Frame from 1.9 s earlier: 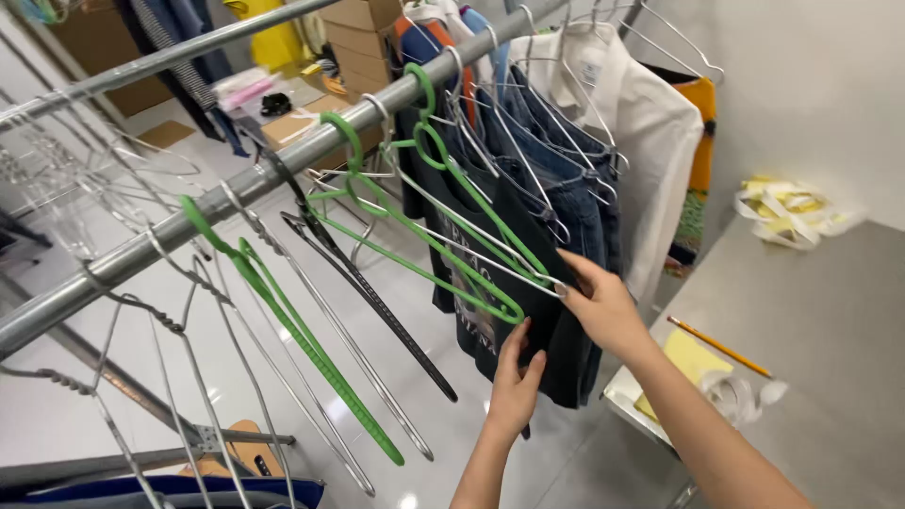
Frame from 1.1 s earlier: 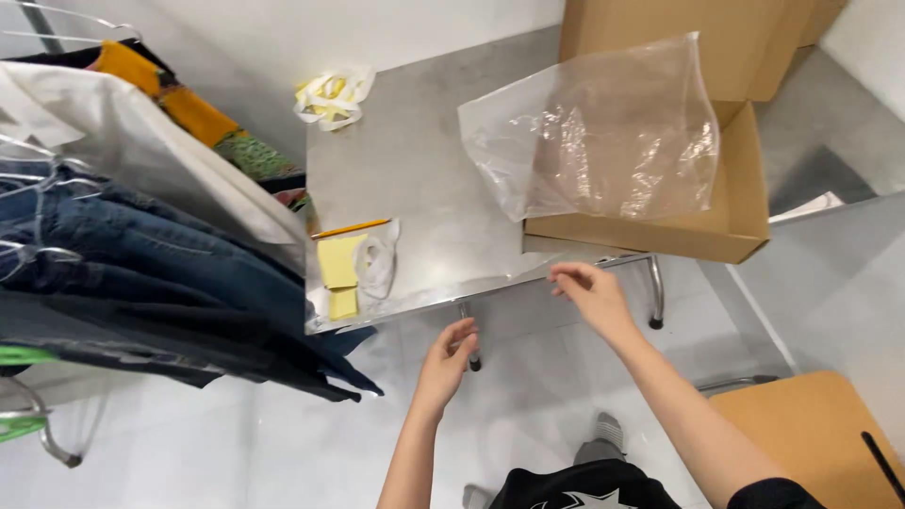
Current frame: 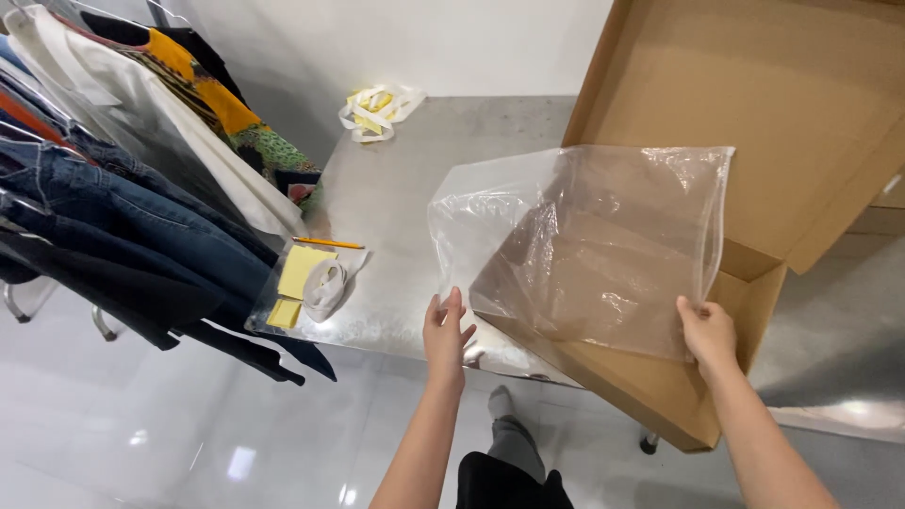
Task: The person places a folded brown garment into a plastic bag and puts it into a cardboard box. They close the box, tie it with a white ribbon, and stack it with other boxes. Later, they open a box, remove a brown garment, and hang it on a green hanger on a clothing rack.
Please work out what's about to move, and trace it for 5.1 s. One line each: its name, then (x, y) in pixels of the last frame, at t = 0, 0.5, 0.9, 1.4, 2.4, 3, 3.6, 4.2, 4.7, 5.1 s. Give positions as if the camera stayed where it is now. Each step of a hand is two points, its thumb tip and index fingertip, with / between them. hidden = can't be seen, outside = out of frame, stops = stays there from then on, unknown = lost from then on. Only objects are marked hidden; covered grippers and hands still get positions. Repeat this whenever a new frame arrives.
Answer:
clear plastic zip bag: (587, 247) (609, 259) (627, 335) (614, 374) (614, 364) (619, 357) (635, 391) (650, 453) (646, 486) (640, 461)
left hand: (458, 287)/(436, 300) (437, 291)/(436, 286) (434, 347)/(446, 336) (460, 433)/(443, 394) (450, 361)/(446, 350) (448, 311)/(454, 309) (456, 320)/(459, 315) (545, 372)/(529, 348) (653, 442)/(655, 421) (625, 397)/(623, 384)
right hand: (675, 297)/(690, 308) (741, 302)/(743, 305) (788, 398)/(788, 402) (785, 425)/(783, 421) (769, 394)/(767, 377) (773, 354)/(769, 354) (805, 372)/(801, 371) (792, 470)/(786, 444) (712, 451)/(694, 438) (672, 419)/(656, 403)

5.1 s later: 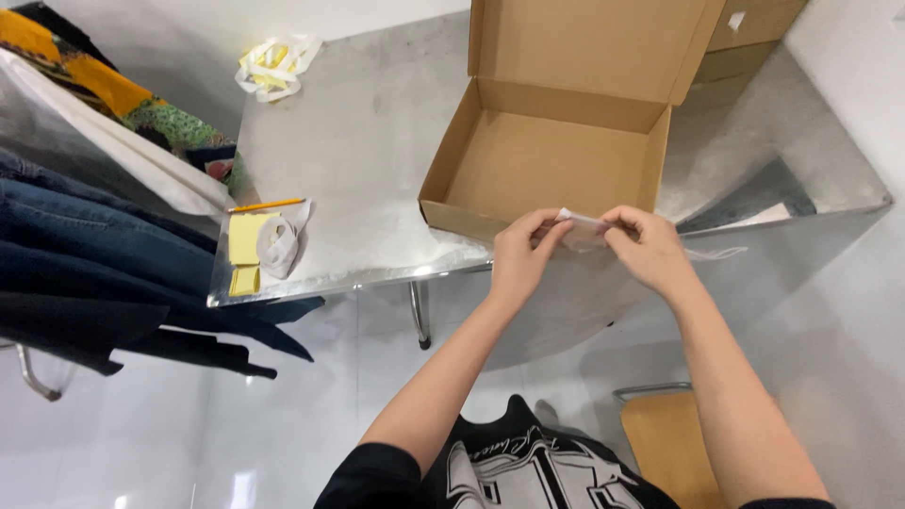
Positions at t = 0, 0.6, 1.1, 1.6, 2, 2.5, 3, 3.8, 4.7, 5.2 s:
clear plastic zip bag: (594, 276) (595, 269) (607, 252) (573, 238) (515, 217) (478, 190) (490, 213) (470, 187) (502, 177) (470, 135)
left hand: (569, 224)/(565, 216) (556, 208)/(558, 206) (546, 195)/(547, 197) (531, 178)/(532, 184) (389, 153)/(396, 159) (351, 140)/(358, 147) (375, 85)/(372, 86) (380, 191)/(388, 192) (369, 139)/(371, 148) (365, 83)/(362, 69)
right hand: (611, 236)/(596, 230) (559, 205)/(552, 203) (553, 190)/(548, 196) (535, 177)/(538, 191) (597, 180)/(598, 187) (583, 108)/(582, 121) (563, 102)/(562, 115) (563, 206)/(556, 211) (635, 106)/(629, 120) (558, 97)/(564, 69)

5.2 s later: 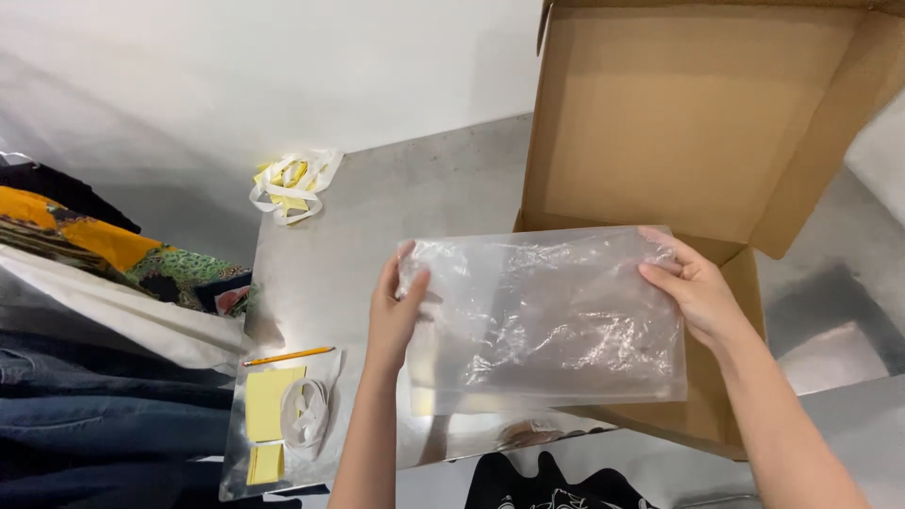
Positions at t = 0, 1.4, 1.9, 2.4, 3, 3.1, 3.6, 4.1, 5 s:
clear plastic zip bag: (544, 318) (518, 316) (559, 307) (887, 338) (865, 274) (876, 272) (885, 266) (855, 264) (857, 270)
left hand: (424, 272)/(415, 244) (421, 314)/(426, 322) (453, 302)/(460, 299) (786, 282)/(788, 243) (824, 291)/(814, 294) (820, 290)/(808, 295) (814, 272)/(794, 280) outside/(900, 227) (844, 267)/(833, 230)
right hand: (641, 268)/(641, 231) (600, 305)/(598, 305) (666, 310)/(664, 307) outside outside/(903, 347) outside outside (887, 267)/(891, 235) (869, 272)/(894, 242)

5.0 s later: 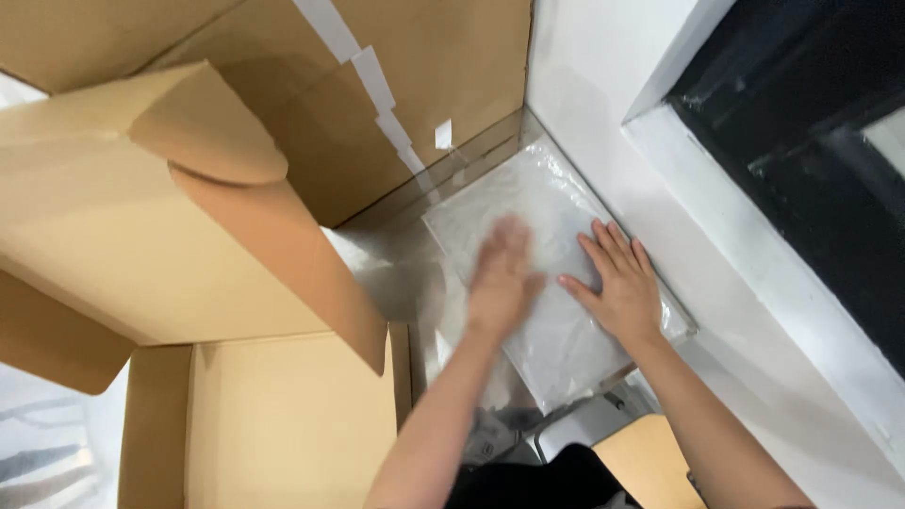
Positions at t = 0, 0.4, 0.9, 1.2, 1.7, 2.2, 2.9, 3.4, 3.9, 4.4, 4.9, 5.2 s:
clear plastic zip bag: (554, 276) (554, 280) (559, 321) stops
plain cardboard mailer box: (219, 325) (219, 325) (219, 325) (261, 364) (235, 398) outside (280, 490) (277, 502) outside outside outside outside
left hand: (541, 277)/(523, 232) (567, 382)/(531, 315) (397, 484)/(422, 466) outside outside outside outside outside outside outside outside outside
right hand: (560, 282)/(581, 236) (564, 285)/(583, 241) (492, 341)/(495, 331) (330, 295)/(370, 247) (319, 385)/(325, 403) outside outside outside outside outside outside outside

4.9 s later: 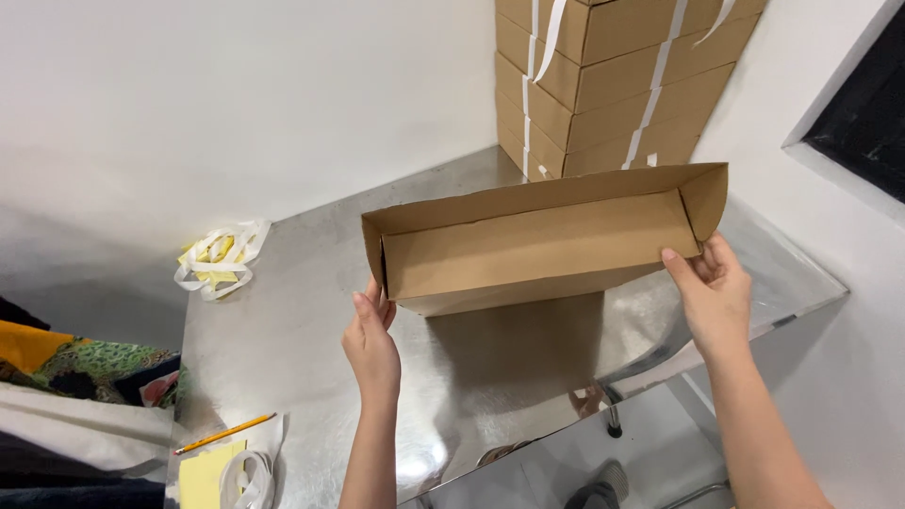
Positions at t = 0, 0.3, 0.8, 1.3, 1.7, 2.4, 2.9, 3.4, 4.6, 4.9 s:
plain cardboard mailer box: (540, 247) (542, 246) (537, 244) (534, 248) (496, 275) (379, 267) (340, 237) (339, 238) (315, 226) (315, 226)
left hand: (356, 298)/(376, 275) (361, 295)/(381, 269) (359, 249)/(364, 214) (402, 274)/(375, 240) (364, 317)/(345, 296) (317, 323)/(285, 354) (286, 282)/(252, 308) (298, 279)/(257, 311) (570, 38)/(573, 53) outside/(572, 0)
right hand: (668, 252)/(680, 223) (659, 254)/(674, 227) (662, 241)/(720, 163) (670, 236)/(688, 194) (591, 290)/(626, 224) (434, 290)/(446, 252) (401, 247)/(399, 215) (417, 264)/(429, 209) (779, 43)/(773, 28) (802, 15)/(784, 14)

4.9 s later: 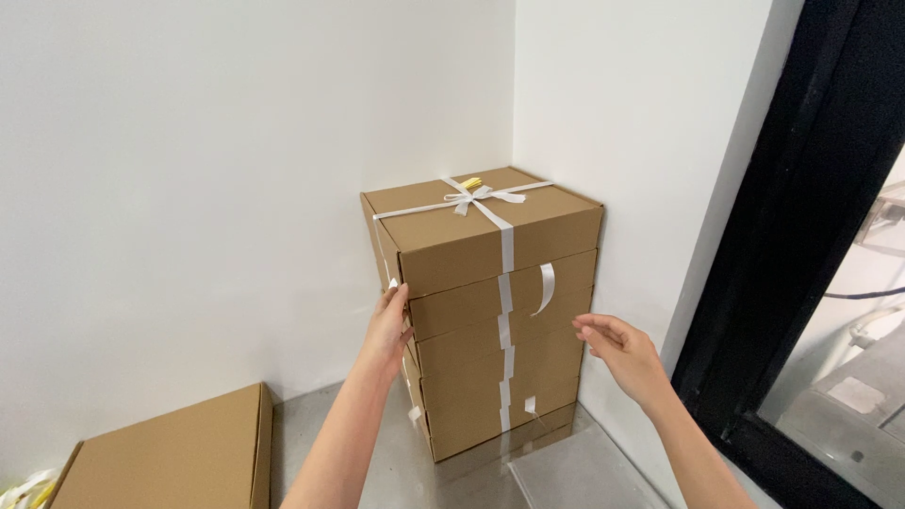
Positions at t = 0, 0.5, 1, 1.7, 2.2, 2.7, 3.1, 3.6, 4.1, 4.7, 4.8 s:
cardboard box tied with white ribbon: (481, 223) (489, 211) (473, 226) (237, 418) outside outside outside outside stops
small folded yellow note: (471, 184) (471, 184) (471, 184) (471, 184) (471, 184) (471, 184) (471, 184) outside outside outside outside
left hand: (406, 282)/(394, 290) (389, 223)/(391, 253) (391, 236)/(381, 262) outside outside outside outside outside outside outside outside
right hand: (585, 330)/(577, 320) (580, 306)/(569, 300) (600, 334)/(589, 329) (476, 450)/(463, 438) outside outside outside outside outside outside outside

